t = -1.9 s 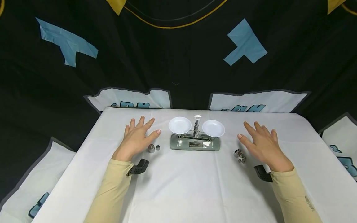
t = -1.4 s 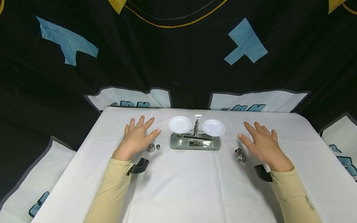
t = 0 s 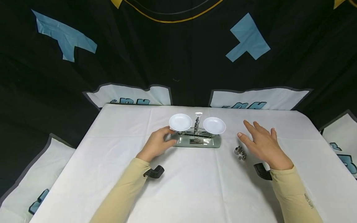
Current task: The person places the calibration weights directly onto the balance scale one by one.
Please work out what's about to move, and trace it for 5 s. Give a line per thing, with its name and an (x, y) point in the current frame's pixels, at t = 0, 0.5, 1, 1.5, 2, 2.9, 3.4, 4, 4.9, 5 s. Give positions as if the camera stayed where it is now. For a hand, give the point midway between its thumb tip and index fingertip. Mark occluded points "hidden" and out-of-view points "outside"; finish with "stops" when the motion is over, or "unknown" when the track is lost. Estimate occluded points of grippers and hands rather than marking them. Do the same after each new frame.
left hand: (172, 137) (177, 140) stops

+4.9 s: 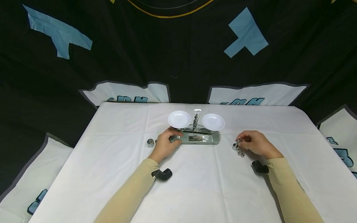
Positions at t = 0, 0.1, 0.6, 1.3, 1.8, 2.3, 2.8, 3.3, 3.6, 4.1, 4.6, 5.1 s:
small steel calibration weight: (239, 141) (239, 140) (241, 132) (236, 118) (220, 112) (212, 114) (208, 117) (207, 118) stops
right hand: (233, 142) (234, 141) (235, 133) (227, 119) (214, 114) (207, 115) (202, 118) stops

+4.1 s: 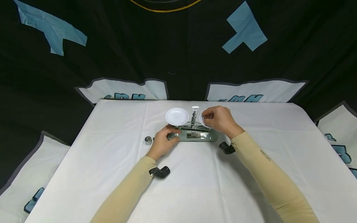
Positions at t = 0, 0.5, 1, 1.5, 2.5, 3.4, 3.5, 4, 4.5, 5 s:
right hand: (199, 118) (199, 118) (201, 118) (214, 115) (240, 132) (237, 137) (236, 138) (233, 141) (231, 142) (229, 143)

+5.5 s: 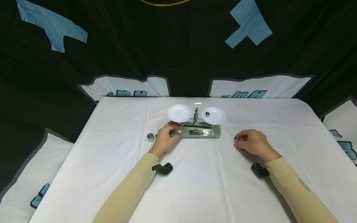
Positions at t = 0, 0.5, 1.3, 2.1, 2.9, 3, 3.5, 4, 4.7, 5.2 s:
medium steel calibration weight: (236, 140) (236, 139) (238, 136) (241, 124) (238, 110) (236, 109) (226, 105) (217, 106) (214, 108) (213, 108)
right hand: (231, 140) (230, 140) (230, 137) (233, 125) (230, 112) (229, 111) (219, 107) (211, 108) (208, 109) (207, 110)

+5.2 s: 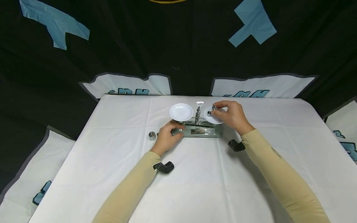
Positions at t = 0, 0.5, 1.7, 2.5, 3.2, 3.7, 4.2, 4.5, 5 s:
right hand: (209, 109) (209, 109) (209, 110) (228, 107) (249, 124) (248, 132) (246, 138) (244, 140) (242, 143)

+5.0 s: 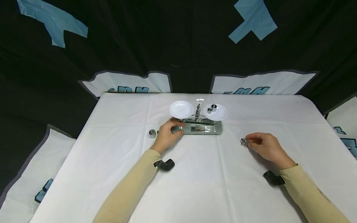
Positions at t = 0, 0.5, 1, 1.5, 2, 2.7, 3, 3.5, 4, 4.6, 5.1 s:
small steel calibration weight: (245, 145) (245, 145) (245, 144) (246, 144) (246, 142) (249, 136) (248, 131) (244, 124) (239, 115) (230, 110) (224, 106)
right hand: (243, 141) (241, 142) (240, 143) (240, 143) (241, 141) (243, 136) (242, 131) (237, 124) (232, 116) (224, 110) (219, 108)

